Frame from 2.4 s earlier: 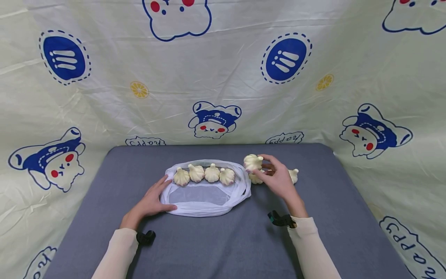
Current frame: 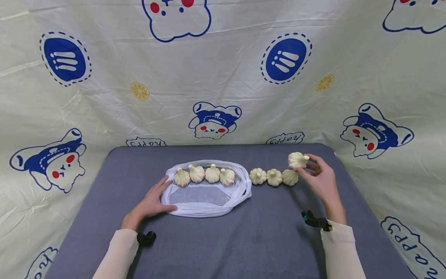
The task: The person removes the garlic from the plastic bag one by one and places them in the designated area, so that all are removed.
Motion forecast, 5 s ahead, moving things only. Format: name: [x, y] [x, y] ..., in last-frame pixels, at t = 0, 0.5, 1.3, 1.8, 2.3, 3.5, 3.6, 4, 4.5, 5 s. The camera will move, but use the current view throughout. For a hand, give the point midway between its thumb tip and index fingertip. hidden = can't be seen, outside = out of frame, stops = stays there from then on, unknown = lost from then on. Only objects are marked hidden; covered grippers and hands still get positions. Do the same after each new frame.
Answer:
white garlic bulb: [297, 160] [302, 164] [311, 166] [308, 173] [308, 178] [306, 175] stops
right hand: [306, 161] [311, 163] [320, 167] [318, 171] [317, 175] [314, 174] [315, 174] [317, 171] [306, 167] [278, 168]

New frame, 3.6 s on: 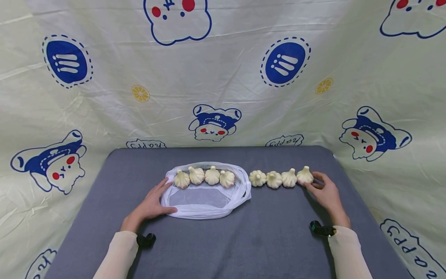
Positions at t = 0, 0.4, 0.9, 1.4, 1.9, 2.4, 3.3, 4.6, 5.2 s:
right hand: [315, 176] [317, 173] [305, 169] [277, 170] [244, 175] [221, 177] [192, 183] stops

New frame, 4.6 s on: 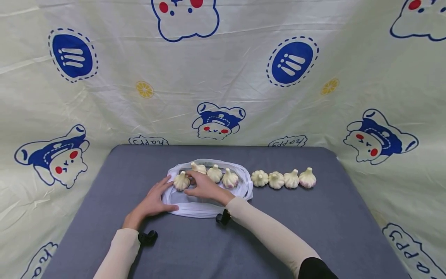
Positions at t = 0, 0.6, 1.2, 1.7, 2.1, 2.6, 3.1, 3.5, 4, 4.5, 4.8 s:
white garlic bulb: [181, 182] [181, 184] [181, 184] [182, 185] [185, 184] [194, 181] [208, 179] [222, 178] [240, 178] [254, 179] [261, 180]
right hand: [193, 180] [191, 180] [192, 182] [193, 182] [197, 182] [206, 179] [220, 178] [234, 177] [252, 178] [265, 179] [273, 182]

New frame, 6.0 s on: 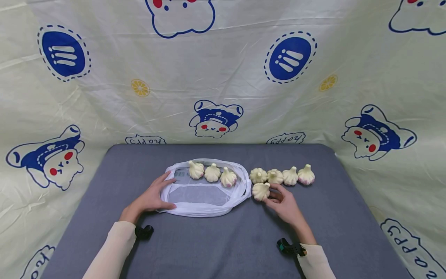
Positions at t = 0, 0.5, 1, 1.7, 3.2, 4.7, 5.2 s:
white garlic bulb: [196, 170] [196, 170] [196, 170] [196, 170] [196, 170] [186, 177] [184, 178]
right hand: [272, 191] [270, 191] [269, 190] [269, 179] [205, 168] [198, 175] [197, 175]

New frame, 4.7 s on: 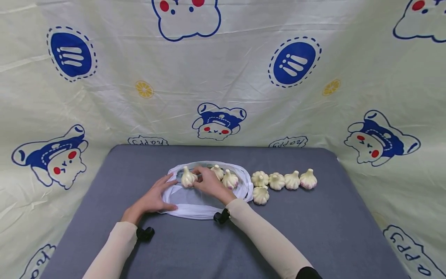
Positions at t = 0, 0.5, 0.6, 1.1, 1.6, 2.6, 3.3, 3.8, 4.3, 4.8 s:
white garlic bulb: [188, 179] [186, 180] [185, 180] [187, 180] [196, 178] [219, 191] [243, 187] [264, 184] [279, 184] [282, 190]
right hand: [200, 177] [199, 177] [198, 177] [198, 178] [207, 178] [230, 191] [254, 188] [275, 186] [289, 186] [292, 191]

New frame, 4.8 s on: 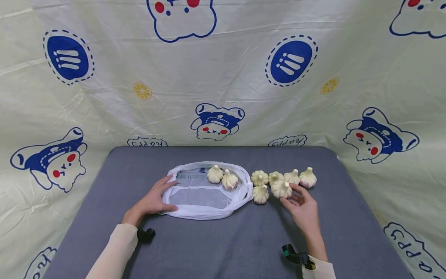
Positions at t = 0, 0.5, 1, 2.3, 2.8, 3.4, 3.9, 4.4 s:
white garlic bulb: [230, 181] [230, 181] [230, 181] [230, 181] [230, 181] [230, 181] [227, 181] [219, 187]
right hand: [291, 190] [292, 195] [291, 196] [291, 189] [282, 174] [243, 170] [231, 177] [224, 183]

